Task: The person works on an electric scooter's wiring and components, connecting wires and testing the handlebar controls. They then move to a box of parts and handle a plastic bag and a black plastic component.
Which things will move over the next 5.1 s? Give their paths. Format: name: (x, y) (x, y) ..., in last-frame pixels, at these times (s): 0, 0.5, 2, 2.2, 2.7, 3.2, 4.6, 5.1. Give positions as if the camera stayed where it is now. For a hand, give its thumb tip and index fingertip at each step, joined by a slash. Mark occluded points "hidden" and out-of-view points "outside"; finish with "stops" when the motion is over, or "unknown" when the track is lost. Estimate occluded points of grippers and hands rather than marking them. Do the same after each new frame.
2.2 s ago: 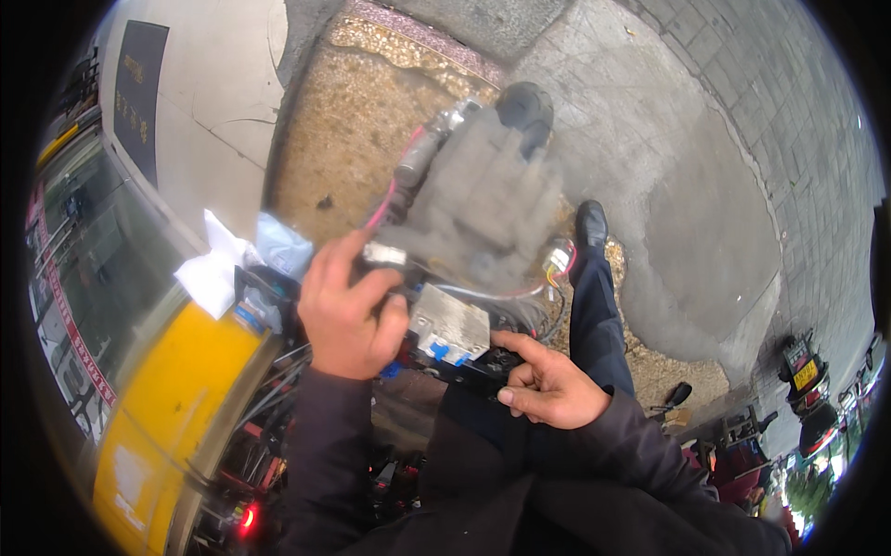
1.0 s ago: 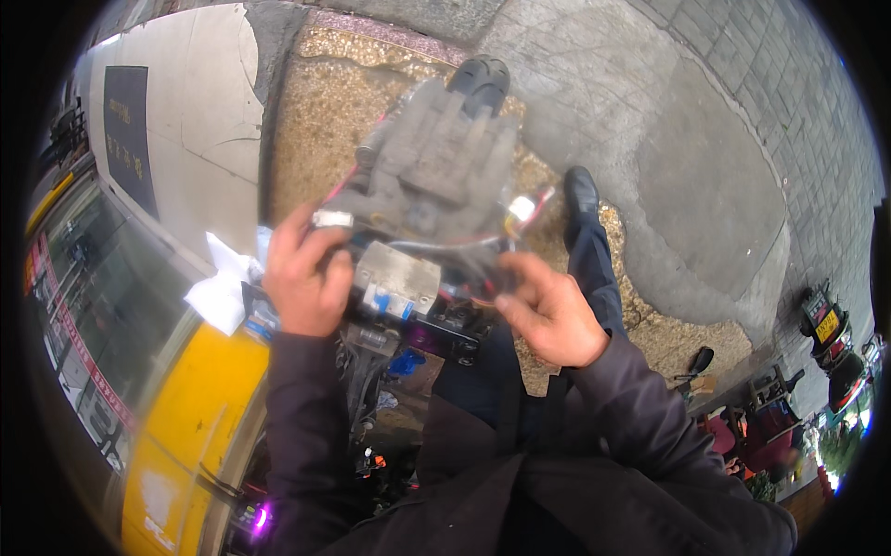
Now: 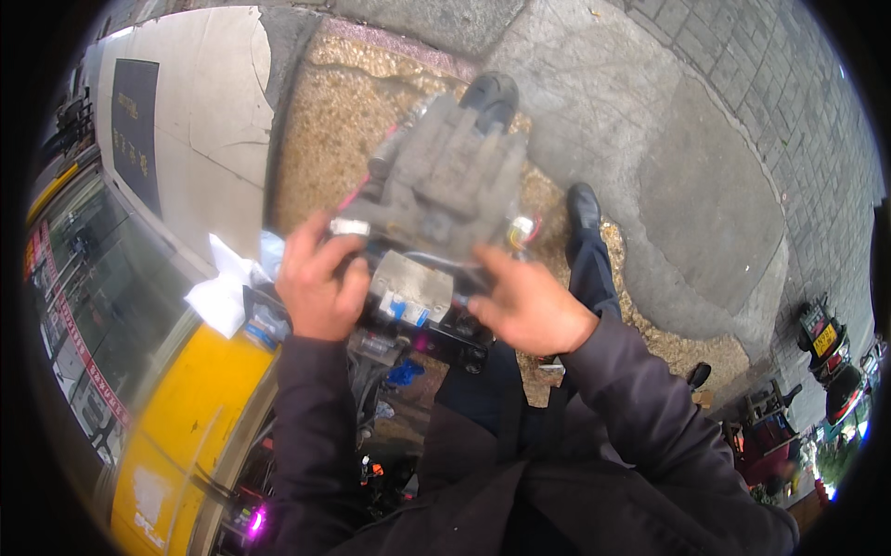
stripped-down electric scooter: (412, 299) (411, 298) (409, 300) (409, 300) (408, 302) (407, 300) (400, 310) (394, 318)
left hand: (353, 263)/(354, 243) (356, 262)/(355, 244) (356, 264)/(356, 243) (359, 263)/(356, 244) (363, 263)/(358, 243) (354, 263)/(330, 221) (322, 236)/(325, 225) (325, 226)/(327, 216)
right hand: (479, 300)/(479, 248) (474, 302)/(472, 254) (483, 301)/(479, 258) (479, 300)/(474, 252) (453, 267)/(420, 227) (483, 300)/(478, 286) (480, 359)/(494, 358) (479, 339)/(489, 312)

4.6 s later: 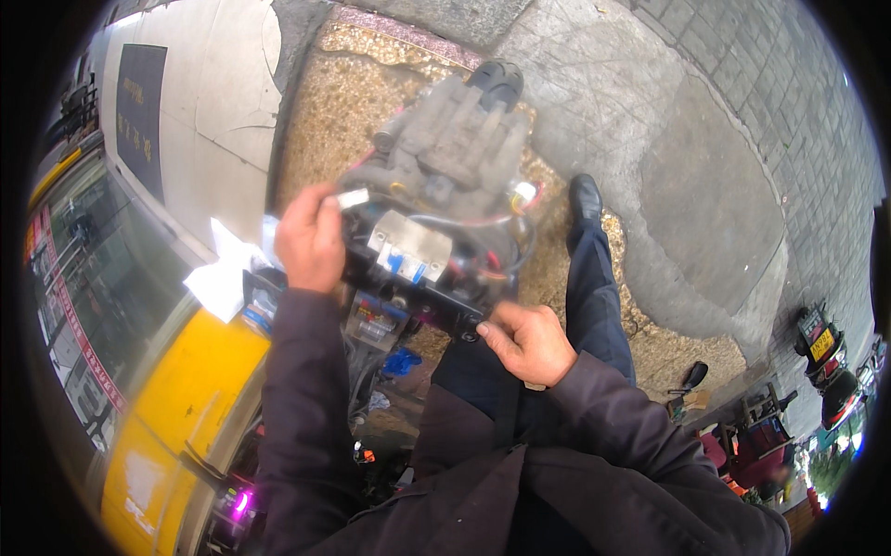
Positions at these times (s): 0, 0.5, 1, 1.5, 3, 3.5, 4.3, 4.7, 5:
stripped-down electric scooter: (404, 278) (398, 285) (325, 323) (331, 323) (372, 306) (381, 300) (314, 314) (379, 272) (375, 271)
left hand: (329, 203)/(333, 193) (333, 192)/(336, 183) (342, 180)/(348, 170) (345, 179)/(351, 167) (333, 134)/(345, 129) (344, 115)/(357, 110) (321, 174)/(323, 166) (310, 181)/(310, 167) (305, 183)/(306, 171)
right hand: (482, 332)/(496, 332) (482, 310)/(492, 282) (481, 288)/(484, 250) (472, 275)/(485, 240) (539, 257)/(528, 221) unknown

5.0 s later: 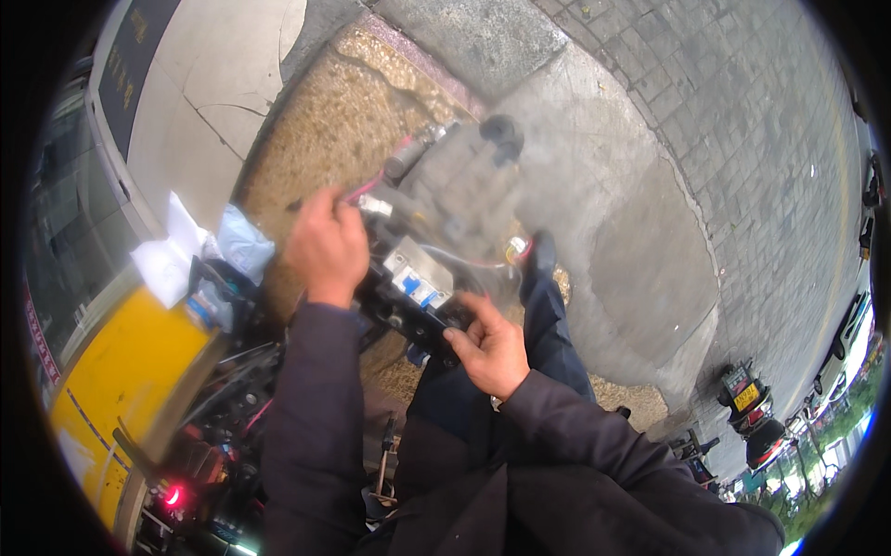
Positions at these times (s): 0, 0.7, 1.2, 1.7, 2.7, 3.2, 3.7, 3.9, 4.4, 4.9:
stripped-down electric scooter: (397, 303) (393, 305) (386, 306) (386, 321) (377, 326) (374, 334) (377, 362) (385, 344) (305, 367) (322, 361)
left hand: (342, 203)/(340, 189) (339, 197)/(335, 185) (334, 191)/(331, 180) (319, 185)/(316, 174) (298, 153)/(295, 142) (312, 160)/(306, 152) (346, 178)/(338, 162) (357, 183)/(349, 169) (357, 266)/(329, 238) (345, 492)/(326, 495)
right hand: (451, 335)/(461, 298) (496, 330)/(502, 308) (488, 316)/(485, 311) (474, 324)/(473, 319) (443, 344)/(442, 340) (454, 343)/(457, 343) (447, 301)/(454, 283) (390, 291)/(393, 251) (399, 287)/(400, 242) (401, 267)/(414, 213)

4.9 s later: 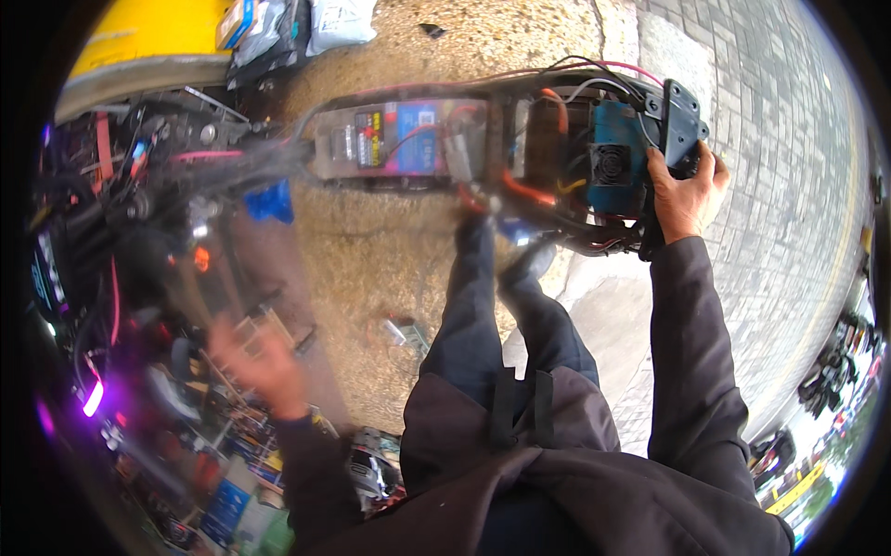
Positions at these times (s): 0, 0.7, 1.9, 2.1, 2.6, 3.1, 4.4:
stripped-down electric scooter: (404, 142) (292, 209) (279, 176) (280, 168) (281, 166) (315, 138) (397, 133)
left hand: (263, 330)/(229, 315) (146, 440)/(130, 446) (143, 436)/(131, 430) (143, 434)/(132, 428) (146, 435)/(139, 433) (148, 432)/(135, 422) (124, 403)/(108, 388)
right hand: (654, 152)/(701, 142) (666, 144)/(712, 139) (670, 151)/(709, 145) (670, 153)/(710, 146) (672, 155)/(710, 149) (656, 157)/(690, 153) (559, 293)/(571, 276)

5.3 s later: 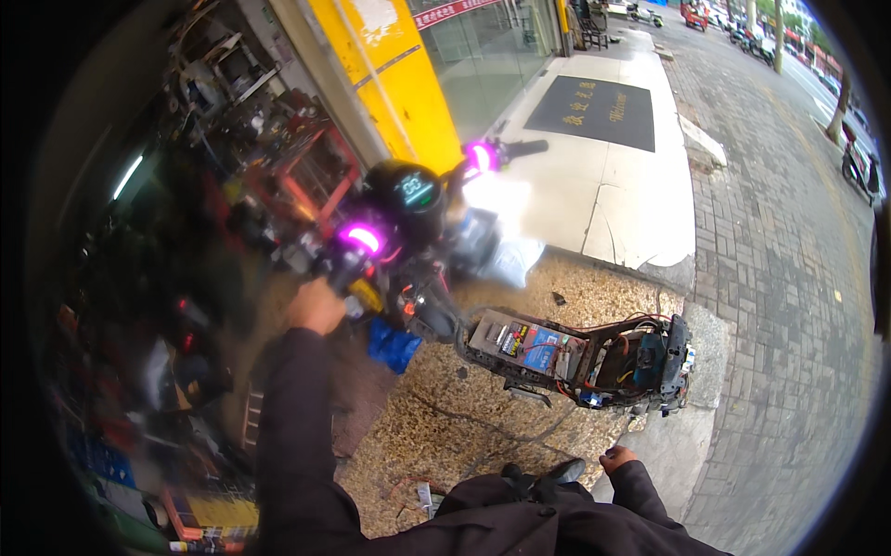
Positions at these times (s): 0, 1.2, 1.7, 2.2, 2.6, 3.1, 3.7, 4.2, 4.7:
stripped-down electric scooter: (522, 343) (475, 364) (538, 359) (537, 359) (528, 359) (516, 358) (502, 360) (484, 359) (503, 335)
right hand: (600, 458)/(606, 456) (575, 463)/(584, 461) (568, 479)/(574, 475) (577, 491)/(585, 486) (579, 491)/(586, 487) (574, 490)/(581, 484) (573, 485)/(580, 481) (562, 476)/(570, 470) (549, 436)/(555, 428)

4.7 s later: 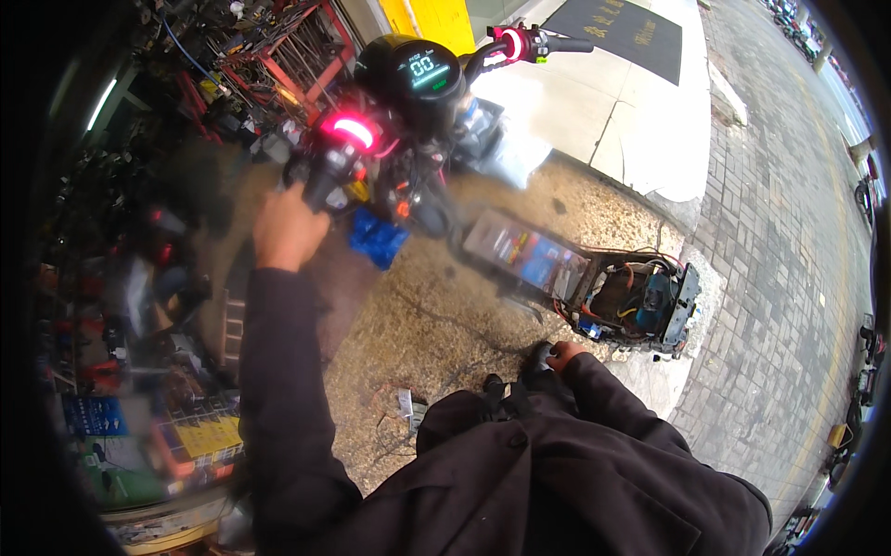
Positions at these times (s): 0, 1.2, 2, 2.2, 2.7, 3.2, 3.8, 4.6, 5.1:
stripped-down electric scooter: (526, 256) (539, 212) (437, 162) (426, 163) (406, 169) (415, 165) (463, 189) (434, 182) (431, 174)
left hand: (319, 215)/(304, 192) (304, 233)/(285, 207) (306, 245)/(289, 222) (303, 256)/(286, 233) (305, 276)/(281, 256) (292, 262)/(272, 234) (318, 227)/(268, 195) (324, 228)/(271, 219) (322, 224)/(272, 220)
right hand: (546, 363)/(552, 353) (569, 77)/(566, 52) (566, 93)/(546, 46) (569, 89)/(560, 56) (562, 82)/(561, 58) (558, 89)/(548, 56) (555, 91)/(541, 54) (550, 99)/(541, 53) (548, 92)/(541, 54)

